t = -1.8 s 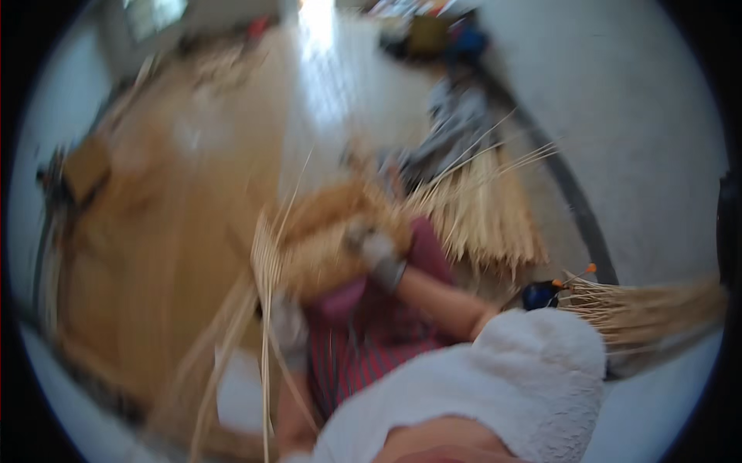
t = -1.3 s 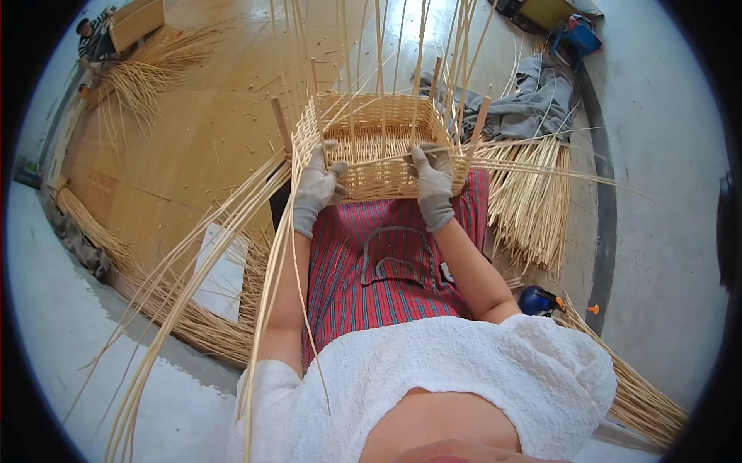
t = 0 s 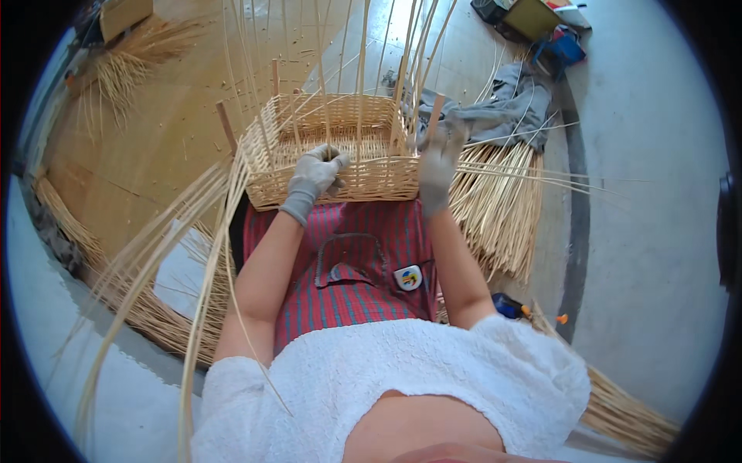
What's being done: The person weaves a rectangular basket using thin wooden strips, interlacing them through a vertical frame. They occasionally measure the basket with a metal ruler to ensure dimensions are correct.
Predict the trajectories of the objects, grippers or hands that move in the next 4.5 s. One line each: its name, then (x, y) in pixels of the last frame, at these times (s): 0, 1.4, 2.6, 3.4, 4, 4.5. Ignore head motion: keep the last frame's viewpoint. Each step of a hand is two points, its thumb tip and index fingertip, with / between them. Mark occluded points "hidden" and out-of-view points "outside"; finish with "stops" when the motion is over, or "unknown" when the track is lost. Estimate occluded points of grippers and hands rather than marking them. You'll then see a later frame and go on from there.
left hand: (342, 154)/(341, 155) (384, 108)/(384, 95) (180, 199)/(189, 184) (278, 166)/(266, 161) (276, 190)/(272, 180) (315, 154)/(311, 159)
right hand: (423, 133)/(425, 118) (407, 155)/(424, 153) (363, 150)/(347, 158) (282, 91)/(277, 71) (387, 149)/(394, 141) (373, 113)/(390, 84)

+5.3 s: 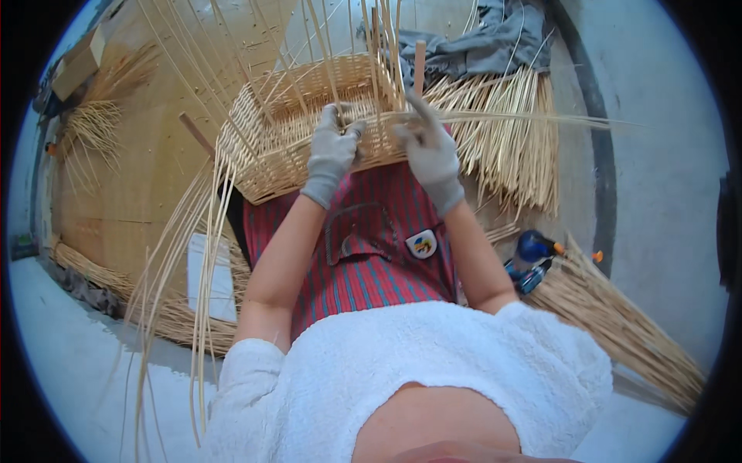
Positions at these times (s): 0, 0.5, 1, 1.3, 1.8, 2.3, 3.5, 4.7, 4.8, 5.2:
left hand: (363, 122)/(352, 117) (215, 207)/(215, 189) (236, 203)/(235, 189) (274, 135)/(276, 138) (277, 134)/(275, 137) (273, 133)/(276, 142) (384, 134)/(392, 96) (194, 211)/(198, 196) (200, 216)/(202, 201) (273, 156)/(239, 146)
right hand: (409, 133)/(417, 105) (239, 269)/(216, 265) (344, 94)/(343, 89) (284, 80)/(274, 61) (299, 98)/(270, 60) (271, 77)/(221, 51) (420, 46)/(428, 9) (361, 94)/(336, 109) (357, 97)/(335, 109) (357, 113)/(352, 106)

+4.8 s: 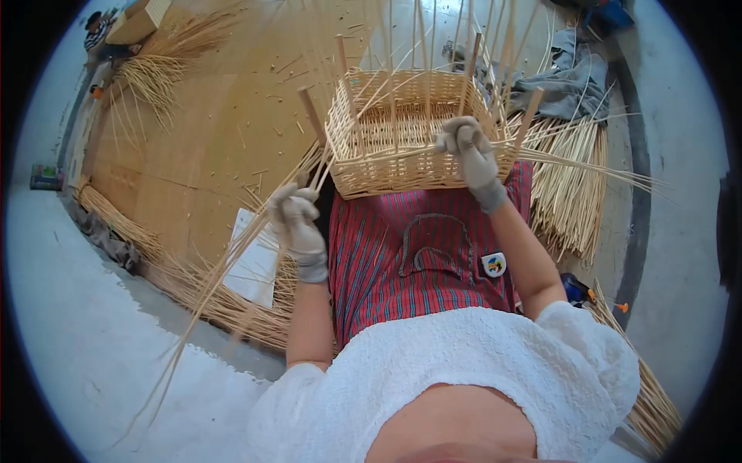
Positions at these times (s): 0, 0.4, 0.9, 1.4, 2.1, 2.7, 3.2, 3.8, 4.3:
left hand: (288, 202)/(292, 186) (372, 157)/(332, 138) (356, 150)/(326, 138) (339, 169)/(323, 157) (405, 140)/(399, 144) (457, 126)/(450, 138) (331, 190)/(311, 170) (338, 183)/(316, 160) (351, 174)/(324, 165)
right hand: (470, 123)/(445, 128) (459, 135)/(456, 128) (354, 44)/(350, 27) (491, 145)/(489, 140) (514, 149)/(505, 138) (518, 116)/(532, 89) (354, 129)/(366, 98) (320, 73)/(318, 87) (421, 135)/(417, 119)

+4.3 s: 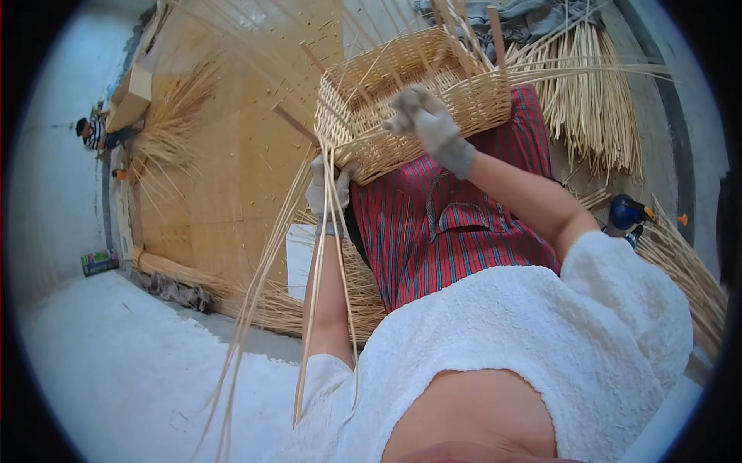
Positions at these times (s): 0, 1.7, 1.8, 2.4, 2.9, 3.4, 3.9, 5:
rectangular wicker basket: (412, 104) (397, 104) (400, 101) (397, 107) (403, 103) (407, 99) (404, 98) (394, 101)
left hand: (358, 163)/(331, 164) (410, 92)/(411, 101) (412, 89)/(413, 100) (465, 108)/(464, 73) (503, 89)/(482, 45) (443, 41)/(434, 27) (381, 164)/(380, 159) (291, 199)/(293, 181)
right hand: (399, 103)/(390, 90) (427, 34)/(423, 18) (413, 26)/(405, 8) outside (522, 84)/(508, 60) (482, 73)/(492, 66) (487, 55)/(495, 42) (436, 68)/(433, 94)

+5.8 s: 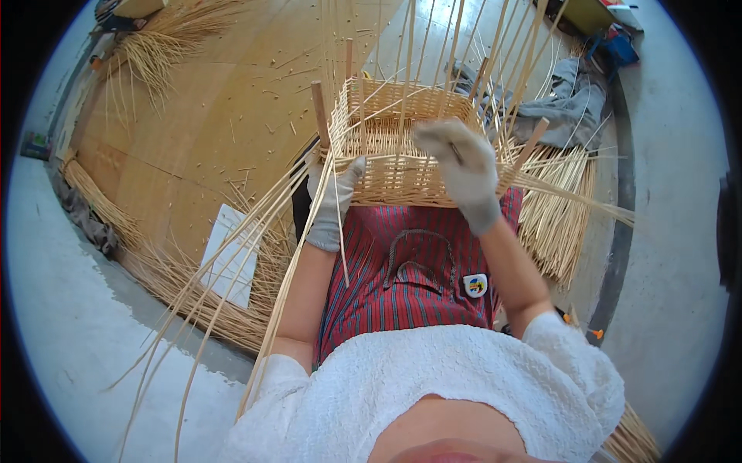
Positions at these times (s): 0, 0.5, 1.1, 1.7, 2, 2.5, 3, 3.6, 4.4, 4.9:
rectangular wicker basket: (412, 145) (414, 147) (412, 144) (411, 148) (412, 147) (416, 149) (433, 153) (415, 148) stops
left hand: (362, 162)/(326, 143) (344, 158)/(324, 145) (402, 147)/(396, 153) (449, 146)/(444, 139) (461, 148)/(454, 152) (328, 173)/(308, 163) (352, 212)/(342, 184) (378, 147)/(363, 123) (435, 173)/(457, 147) (459, 194)/(477, 167)
right hand: (424, 131)/(417, 118) (406, 85)/(408, 60) (453, 123)/(456, 106) (511, 163)/(517, 151) (535, 143)/(542, 129) (428, 197)/(428, 182) (339, 275)/(320, 278) (439, 128)/(441, 112) (521, 149)/(527, 141) (520, 163)/(531, 141)

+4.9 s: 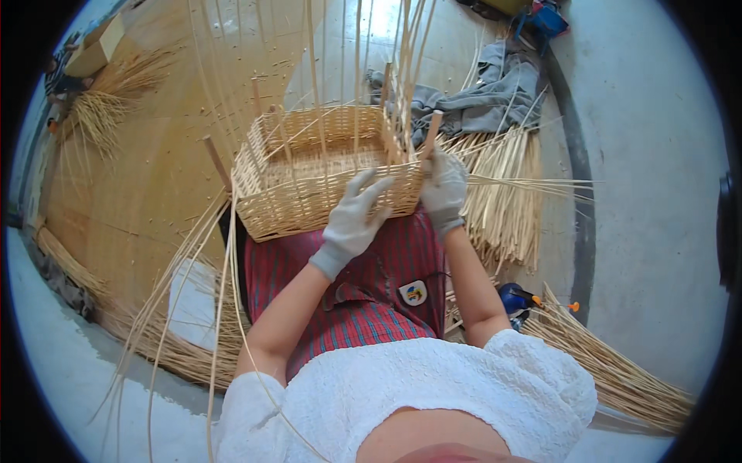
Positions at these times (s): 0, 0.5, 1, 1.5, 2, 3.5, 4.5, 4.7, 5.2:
left hand: (372, 206)/(381, 176) (230, 247)/(229, 228) (216, 229)/(224, 215) (258, 178)/(254, 175) (267, 185)/(260, 180) (311, 167)/(307, 162) (362, 159)/(355, 157) (365, 169)/(354, 153) (249, 221)/(229, 196)
right hand: (432, 161)/(439, 135) (233, 328)/(213, 316) (349, 158)/(337, 161) (283, 119)/(277, 108) (323, 197)/(323, 164) (384, 146)/(387, 129) (417, 121)/(429, 95) (399, 176)/(398, 159) (224, 133)/(254, 142)

